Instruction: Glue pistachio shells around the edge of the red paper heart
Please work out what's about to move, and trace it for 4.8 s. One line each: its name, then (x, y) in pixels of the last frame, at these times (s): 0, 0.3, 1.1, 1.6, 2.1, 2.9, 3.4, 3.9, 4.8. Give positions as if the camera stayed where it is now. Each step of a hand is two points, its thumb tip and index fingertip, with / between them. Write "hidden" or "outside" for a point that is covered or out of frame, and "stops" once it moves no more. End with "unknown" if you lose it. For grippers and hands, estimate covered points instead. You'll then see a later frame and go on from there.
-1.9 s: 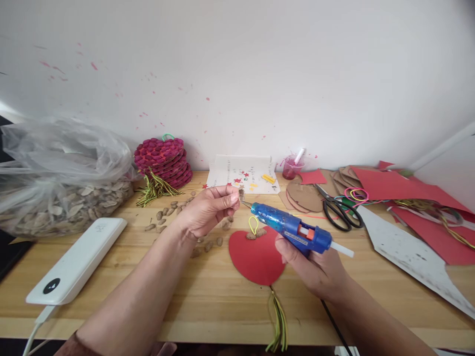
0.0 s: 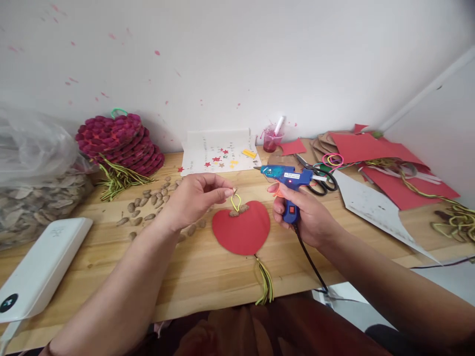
blue hot glue gun: (289, 180) (288, 187) (289, 193) stops
pistachio shell: (234, 191) (255, 203) (258, 200) stops
left hand: (239, 194)/(233, 192) (251, 205)/(256, 209) (250, 201)/(251, 205) (249, 202)/(248, 206) (242, 192)/(246, 191) (249, 200)/(253, 204) (249, 199)/(253, 204) (249, 200)/(252, 204) (242, 192)/(248, 198)
right hand: (278, 181)/(272, 191) (282, 190)/(271, 193) (281, 198)/(269, 192) (279, 199)/(269, 191) (279, 200)/(268, 194) (278, 201)/(267, 194) stops

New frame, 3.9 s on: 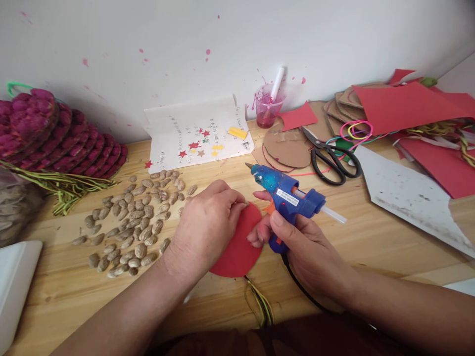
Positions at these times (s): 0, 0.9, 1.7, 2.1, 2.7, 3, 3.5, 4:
blue hot glue gun: (286, 197) (286, 197) (285, 197) (285, 196) (286, 194) (285, 195) (289, 192) (293, 186)
left hand: (236, 201)/(241, 205) (222, 197)/(233, 202) (234, 226)/(248, 218) (237, 224)/(245, 222) (240, 224)/(242, 215) (238, 225)/(243, 211) (247, 229)/(242, 211) (250, 233)/(243, 211)
right hand: (273, 213)/(257, 197) (271, 213)/(257, 197) (271, 212)/(257, 196) (271, 212)/(257, 195) (265, 213)/(261, 196) (261, 216)/(258, 200) (270, 210)/(266, 200) (274, 198)/(272, 199)

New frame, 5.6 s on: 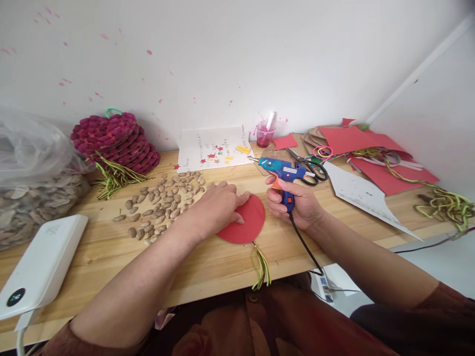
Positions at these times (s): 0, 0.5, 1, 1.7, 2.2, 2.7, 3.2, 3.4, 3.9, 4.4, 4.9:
left hand: (240, 215)/(248, 198) (243, 219)/(248, 200) (246, 220)/(247, 199) (254, 222)/(247, 198) (253, 226)/(239, 193) unknown

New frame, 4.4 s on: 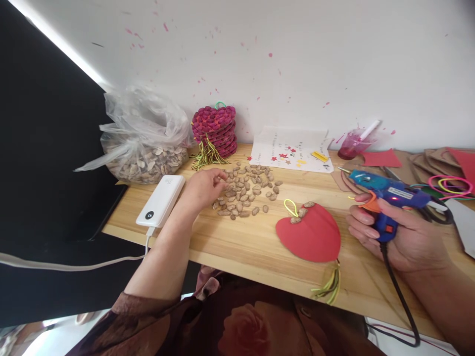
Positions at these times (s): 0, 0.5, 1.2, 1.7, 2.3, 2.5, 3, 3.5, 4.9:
left hand: (226, 184)/(226, 182) (220, 182)/(226, 180) (221, 176)/(220, 184) (219, 182)/(222, 183) (226, 185)/(229, 186) (226, 186)/(228, 186) (227, 182)/(226, 183) (217, 183)/(219, 184) (228, 193)/(236, 193)

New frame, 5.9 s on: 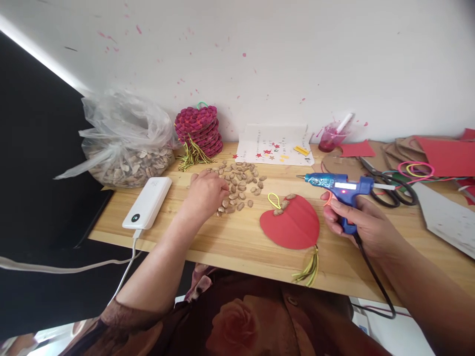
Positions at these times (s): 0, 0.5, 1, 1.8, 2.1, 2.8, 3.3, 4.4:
blue hot glue gun: (341, 188) (349, 190) (352, 190) (396, 192) (368, 205) (359, 206) stops
pistachio shell: hidden hidden (223, 182) (304, 173) (299, 181) stops
left hand: (224, 191)/(226, 193) (223, 190)/(224, 193) (220, 183)/(221, 186) (311, 178)/(294, 183) (304, 184)/(292, 188) stops
right hand: (327, 199)/(324, 200) (333, 199)/(326, 199) (338, 198)/(329, 198) (379, 204)/(355, 207) (349, 215)/(340, 218) (341, 215)/(333, 222) (340, 216)/(335, 224) (339, 213)/(337, 223)

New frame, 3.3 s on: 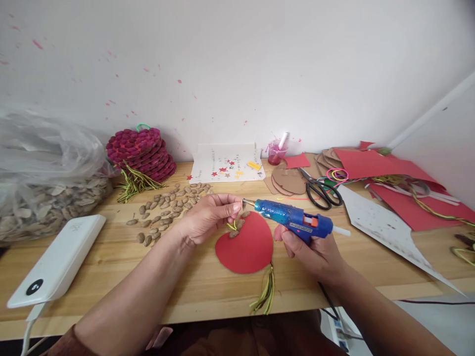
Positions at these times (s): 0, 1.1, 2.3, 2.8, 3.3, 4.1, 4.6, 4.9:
blue hot glue gun: (295, 219) (295, 217) (291, 223) (292, 222) (289, 219) (291, 200) stops
pistachio shell: (243, 204) (244, 204) (239, 199) (238, 199) (237, 196) (259, 215) stops
left hand: (245, 207)/(240, 209) (244, 208)/(240, 209) (241, 201)/(236, 205) (241, 201)/(235, 206) (240, 200)/(234, 204) (252, 211)/(256, 216) stops
right hand: (282, 232)/(281, 240) (281, 229)/(283, 238) (278, 237)/(279, 244) (278, 235)/(278, 242) (278, 230)/(282, 241) (281, 203)/(275, 208) (282, 204)/(274, 213) (282, 204)/(274, 212)

